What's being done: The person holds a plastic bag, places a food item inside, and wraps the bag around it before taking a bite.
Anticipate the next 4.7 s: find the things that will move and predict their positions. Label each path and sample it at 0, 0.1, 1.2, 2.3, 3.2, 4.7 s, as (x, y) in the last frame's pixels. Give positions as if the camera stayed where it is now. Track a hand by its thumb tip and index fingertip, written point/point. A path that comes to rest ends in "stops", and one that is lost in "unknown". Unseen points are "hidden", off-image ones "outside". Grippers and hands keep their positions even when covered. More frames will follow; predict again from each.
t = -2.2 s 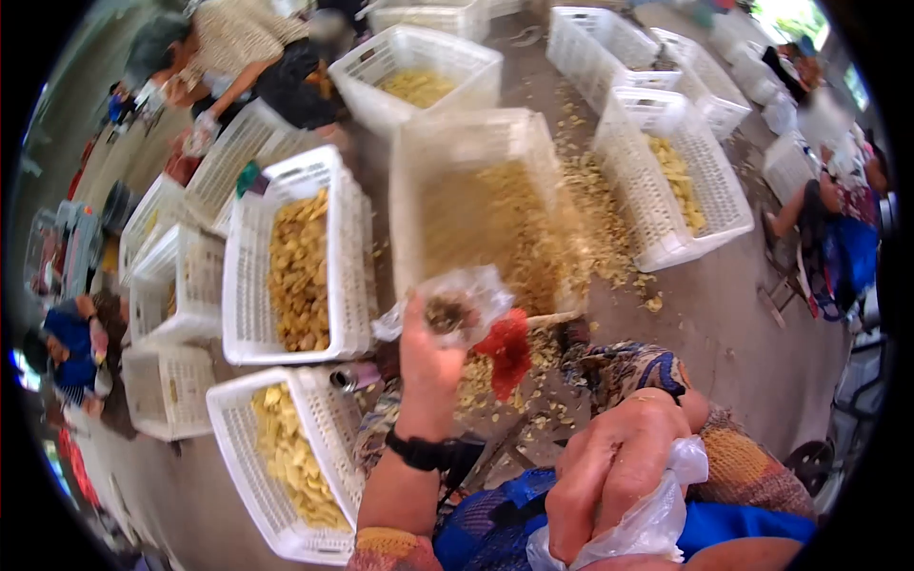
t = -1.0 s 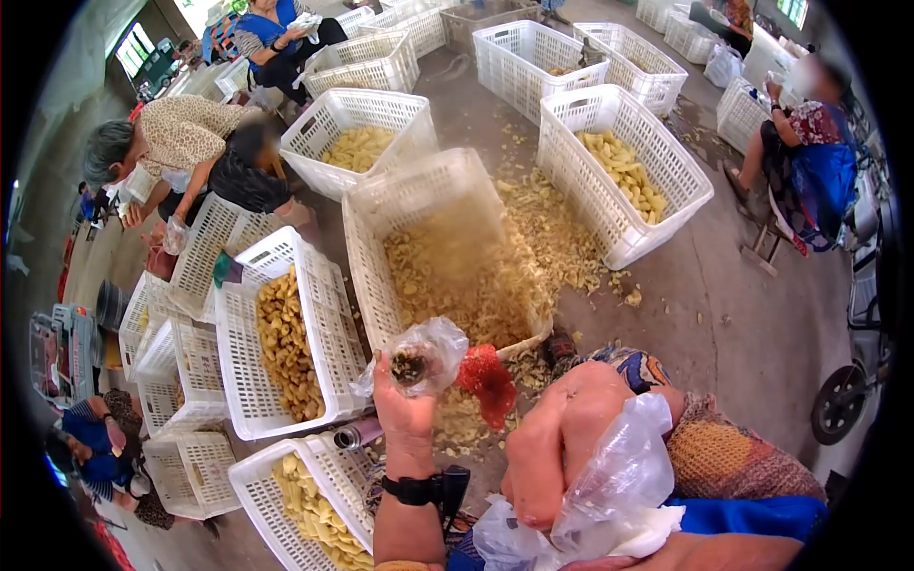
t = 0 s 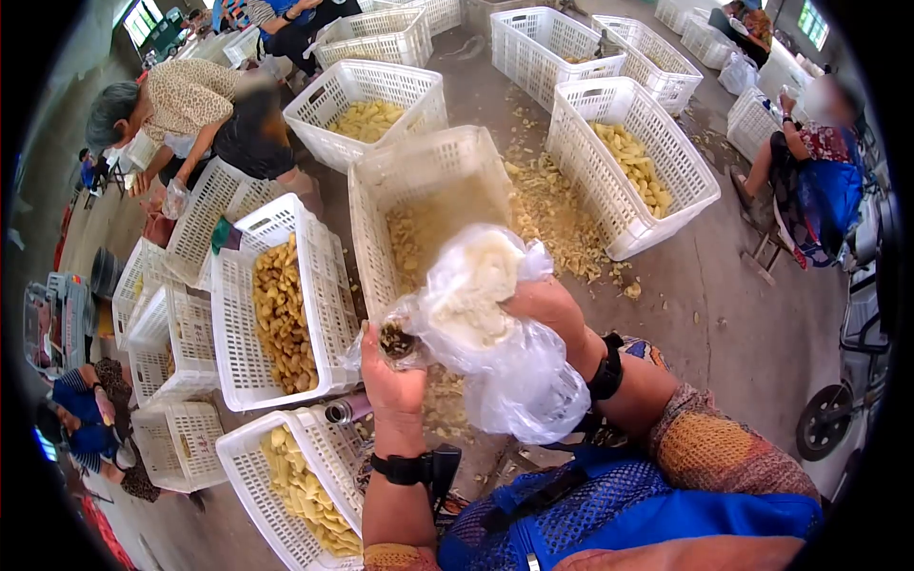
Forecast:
clear plastic bag of dark pickled vegetables: (396, 337) (394, 337) (408, 332) (350, 327) (368, 323) (353, 315)
white steamed bun in a thin plastic bag: (486, 317) (481, 316) (560, 535) (436, 354) (434, 349) (407, 343)
left hand: (372, 326)/(395, 303) (369, 327)/(390, 304) (368, 325)/(390, 312) (299, 340)/(327, 308) (317, 339)/(346, 304) (354, 343)/(364, 315)
right hand: (494, 299)/(458, 275) (489, 292)/(451, 276) (607, 519)/(553, 522) (429, 343)/(409, 321) (429, 334)/(418, 320) (436, 322)/(426, 299)

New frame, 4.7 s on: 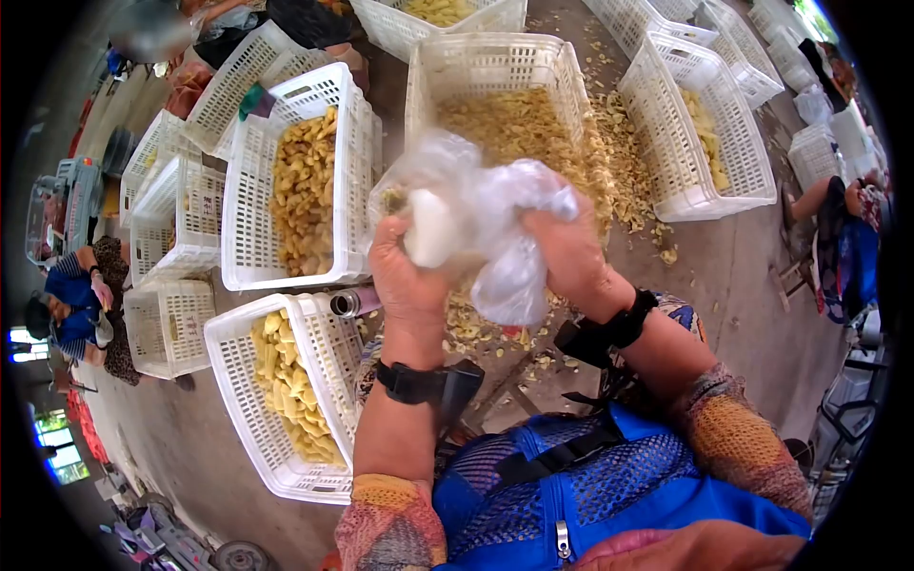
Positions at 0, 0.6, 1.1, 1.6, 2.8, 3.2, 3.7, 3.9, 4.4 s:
clear plastic bag of dark pickled vegetables: (414, 183) (418, 192) (433, 197) (434, 198) (438, 201) stops
white steamed bun in a thin plastic bag: (474, 231) (470, 232) (497, 223) (493, 223) (497, 252) (494, 247) (490, 251) (493, 251) (499, 249)
left hand: (407, 217)/(426, 187) (427, 209)/(439, 185) (386, 200)/(435, 170) (399, 203)/(439, 172) (442, 203)/(448, 188) (447, 206)/(447, 181) (432, 205)/(442, 191) (420, 203)/(436, 180) (434, 206)/(448, 181)
right hand: (516, 214)/(510, 183) (475, 262)/(480, 210) (496, 224)/(493, 194) (490, 222)/(485, 192) (487, 238)/(472, 211) (490, 229)/(487, 193) (482, 245)/(471, 204) (487, 240)/(473, 203) (496, 236)/(476, 203)

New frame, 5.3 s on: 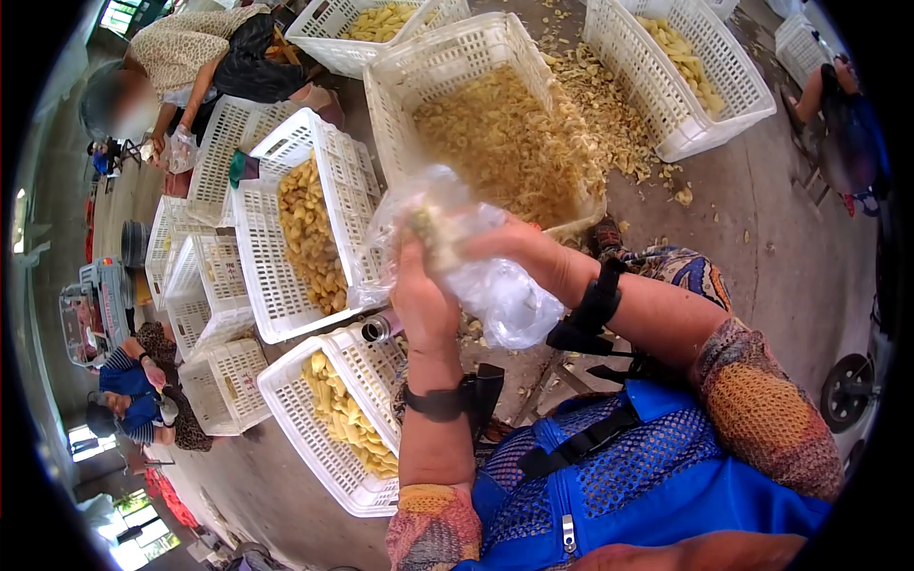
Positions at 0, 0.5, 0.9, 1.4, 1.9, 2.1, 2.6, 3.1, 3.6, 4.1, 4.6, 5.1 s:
clear plastic bag of dark pickled vegetables: (407, 218) (383, 236) (384, 235) (397, 229) (395, 225) (398, 226) (416, 232) (425, 234) (434, 237) (442, 236) (447, 235) (451, 237)
white steamed bun in a thin plastic bag: (474, 261) (458, 261) (448, 252) (460, 265) (463, 258) (466, 257) (508, 306) (638, 514) (725, 524) (789, 497) (790, 482) (793, 477)
left hand: (404, 237)/(416, 206) (399, 245)/(397, 214) (400, 243)/(392, 217) (367, 244)/(392, 211) (356, 248)/(385, 210) (364, 242)/(391, 206) (365, 252)/(396, 223) (365, 245)/(393, 216) (375, 242)/(402, 216) (385, 238)/(409, 213) (391, 237)/(413, 214) (396, 236)/(420, 216)
right hand: (467, 248)/(437, 224) (450, 260)/(428, 226) (448, 269)/(436, 215) (445, 260)/(429, 236) (462, 250)/(439, 224) (469, 251)/(443, 224) (540, 290)/(457, 257) (706, 477)/(563, 509) (762, 538)/(651, 567) unknown

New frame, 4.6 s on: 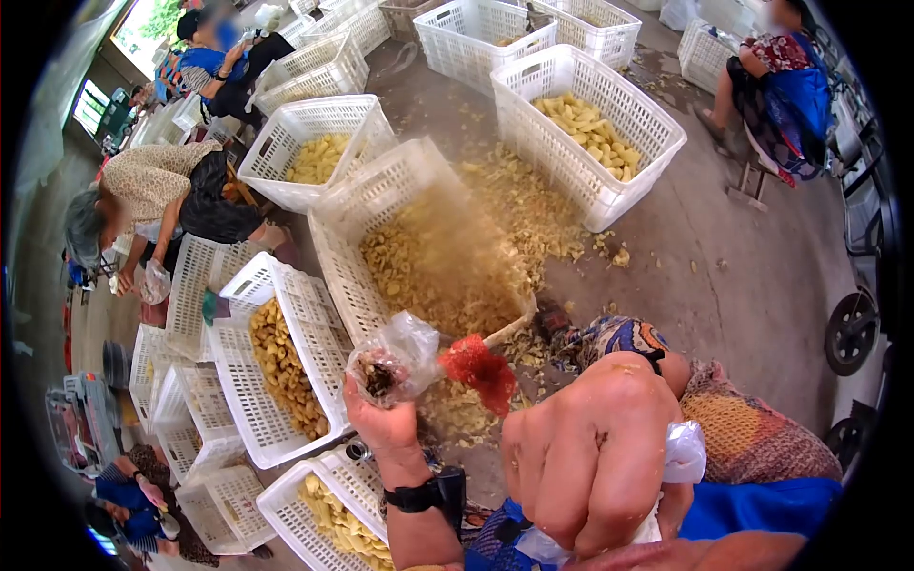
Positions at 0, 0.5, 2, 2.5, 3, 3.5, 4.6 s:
clear plastic bag of dark pickled vegetables: (390, 365) (394, 366) (351, 367) (357, 358) stops
white steamed bun in a thin plastic bag: (643, 514) (641, 510) (398, 380) (397, 375) (399, 382) (401, 380) (407, 385)
left hand: (345, 374)/(360, 353) (348, 373)/(365, 354) (327, 381)/(345, 346) (340, 379)/(354, 342) (347, 374)/(361, 345) stops
right hand: (660, 541)/(605, 531) (651, 547)/(590, 552) (388, 381)/(378, 351) (387, 381)/(379, 353) (390, 385)/(378, 358) (389, 384)/(373, 350) (390, 380)/(375, 360)

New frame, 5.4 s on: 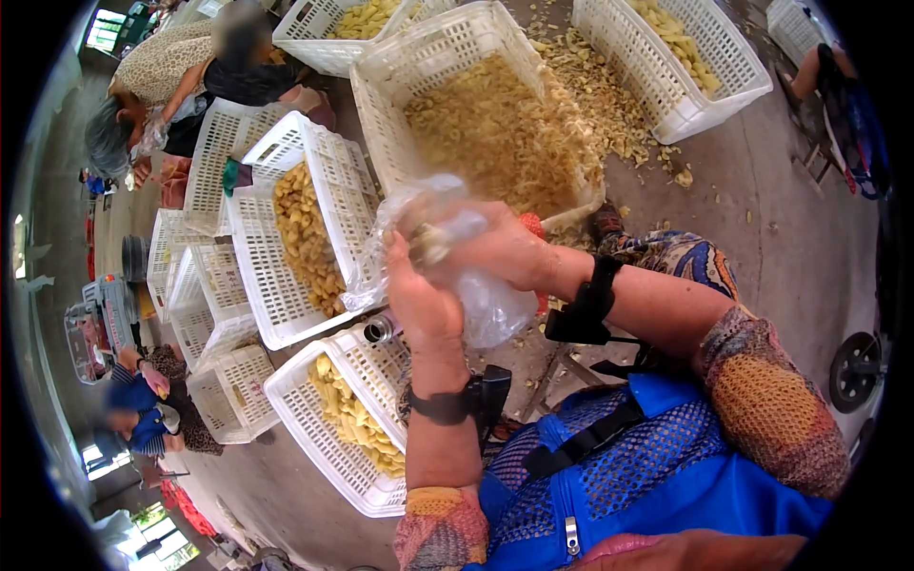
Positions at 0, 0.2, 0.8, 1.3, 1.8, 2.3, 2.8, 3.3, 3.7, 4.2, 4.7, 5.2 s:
clear plastic bag of dark pickled vegetables: (404, 228) (403, 228) (417, 220) (416, 222) (411, 228) (391, 228) (377, 236) (392, 246) (409, 241) (426, 230) (436, 220) (433, 220)
white steamed bun in a thin plastic bag: (460, 263) (463, 260) (461, 258) (469, 264) (472, 277) (474, 277) (468, 286) (458, 296) (450, 300) (457, 308) (469, 307) (454, 312)
left hand: (392, 232)/(414, 201) (397, 232)/(418, 203) (372, 237)/(410, 201) (356, 246)/(400, 205) (344, 251)/(401, 204) (319, 269)/(367, 207) (310, 272)/(346, 215) (347, 245)/(375, 224) (384, 227)/(411, 212) (410, 222)/(439, 217) (459, 237)/(466, 214) (450, 246)/(472, 227)
right hand: (445, 251)/(430, 234) (442, 250)/(424, 230) (447, 247)/(422, 216) (465, 260)/(429, 227) (466, 275)/(431, 241) (464, 271)/(433, 244) (468, 283)/(432, 253) (455, 292)/(426, 259) (451, 294)/(418, 260) (458, 306)/(413, 267) (471, 300)/(422, 262) (454, 312)/(412, 267)

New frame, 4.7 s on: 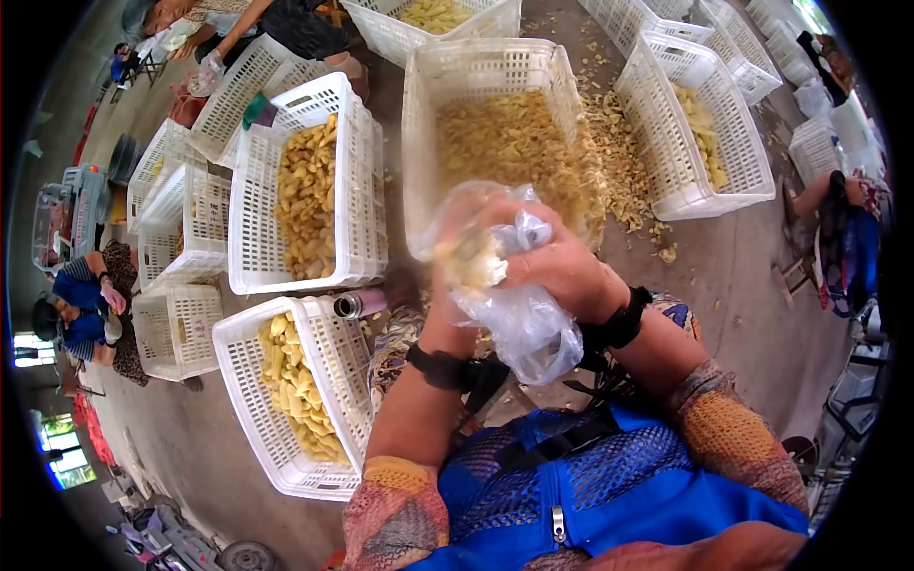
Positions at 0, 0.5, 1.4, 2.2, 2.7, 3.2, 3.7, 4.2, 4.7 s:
clear plastic bag of dark pickled vegetables: (471, 210) (467, 210) (498, 222) stops
white steamed bun in a thin plastic bag: (500, 285) (491, 284) (527, 357) (550, 444) (558, 450) (569, 479) (604, 533) (618, 531) (659, 521)
left hand: (488, 231)/(498, 214) (476, 236)/(498, 228) (484, 210)/(496, 211) (484, 203)/(497, 199) (487, 203)/(497, 198) (484, 205)/(495, 199) (483, 209)/(497, 199) (478, 206)/(493, 198) (475, 207)/(490, 199)
right hand: (504, 279)/(469, 235) (493, 283)/(465, 234) (555, 373)/(504, 295) (598, 444)/(523, 402) (601, 443)/(530, 404) (613, 471)/(550, 452) (648, 541)/(583, 544) (706, 535)/(662, 540) (715, 516)/(693, 511)

